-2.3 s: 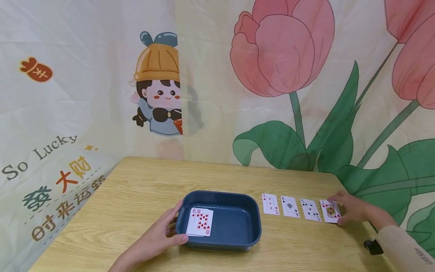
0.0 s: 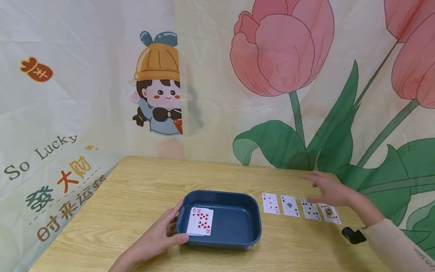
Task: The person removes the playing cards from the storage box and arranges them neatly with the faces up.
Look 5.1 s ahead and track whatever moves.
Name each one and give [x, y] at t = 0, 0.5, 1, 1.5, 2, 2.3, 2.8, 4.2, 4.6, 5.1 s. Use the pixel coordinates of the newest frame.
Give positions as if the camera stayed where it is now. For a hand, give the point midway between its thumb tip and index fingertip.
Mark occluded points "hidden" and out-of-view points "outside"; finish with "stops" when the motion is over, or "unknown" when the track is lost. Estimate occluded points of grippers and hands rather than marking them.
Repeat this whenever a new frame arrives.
ten of hearts card: [203, 221] [203, 221] [203, 221] [203, 221] [203, 221] [202, 221] [204, 221] [267, 194] [304, 199] [332, 208]
right hand: [287, 188] [249, 185] [218, 195] [202, 211] [198, 217] [196, 220] [197, 219] [257, 194] [291, 197] [321, 206]

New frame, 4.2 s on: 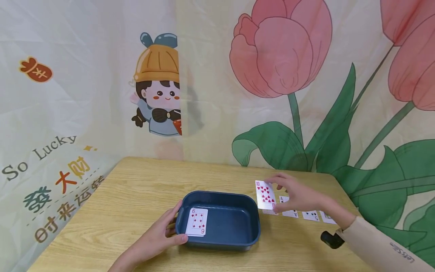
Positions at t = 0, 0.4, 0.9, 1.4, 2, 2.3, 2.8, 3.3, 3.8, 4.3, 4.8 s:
ten of hearts card: [266, 195] [302, 200] [331, 209] [346, 213] stops
right hand: [256, 195] [290, 197] [320, 207] [334, 211] [333, 214] [333, 214] [333, 214] [333, 214] [331, 206] [295, 184] [234, 192]

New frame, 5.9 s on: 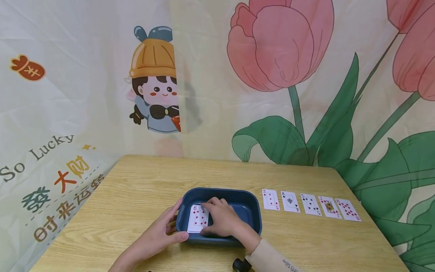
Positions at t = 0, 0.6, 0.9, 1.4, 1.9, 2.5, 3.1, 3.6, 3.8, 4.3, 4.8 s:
six of diamonds card: [198, 218] [201, 218] [205, 217] [213, 214] [248, 205] [284, 214] [276, 229] stops
right hand: [190, 217] [192, 216] [195, 215] [203, 212] [237, 203] [270, 211] [262, 226] stops

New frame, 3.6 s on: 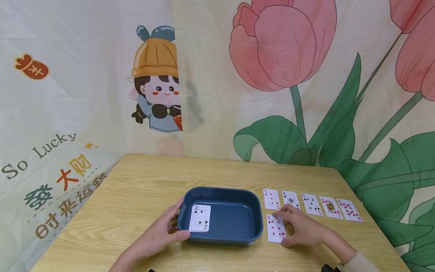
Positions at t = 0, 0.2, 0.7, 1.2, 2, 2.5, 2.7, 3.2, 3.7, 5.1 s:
two of spades card: [200, 218] [200, 218] [200, 218] [200, 218] [200, 218] [200, 218] [200, 218] [200, 218] [201, 218] [279, 211]
right hand: [262, 227] [262, 226] [262, 225] [262, 225] [236, 198] [198, 207] [192, 211] [190, 216] [191, 216] [266, 209]

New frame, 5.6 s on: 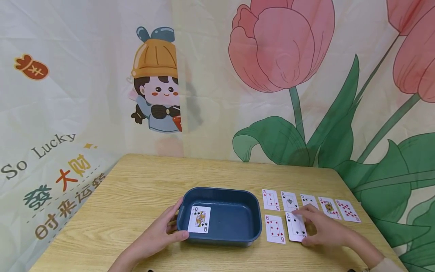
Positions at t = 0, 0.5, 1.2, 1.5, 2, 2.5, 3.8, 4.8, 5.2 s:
queen of spades card: [199, 220] [199, 220] [199, 220] [199, 220] [199, 220] [199, 220] [199, 219] [201, 218] [214, 208]
right hand: [281, 224] [281, 227] [281, 229] [280, 229] [282, 220] [250, 193] [189, 216] [191, 216] [204, 206]

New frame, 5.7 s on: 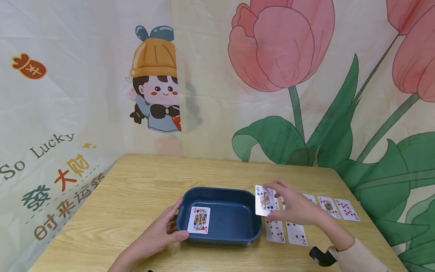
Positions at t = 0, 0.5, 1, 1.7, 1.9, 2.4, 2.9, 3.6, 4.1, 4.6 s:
queen of spades card: [266, 201] [303, 213] [319, 226] [319, 234] stops
right hand: [252, 200] [288, 211] [304, 224] [304, 232] [304, 232] [299, 223] [245, 196] [191, 214] stops

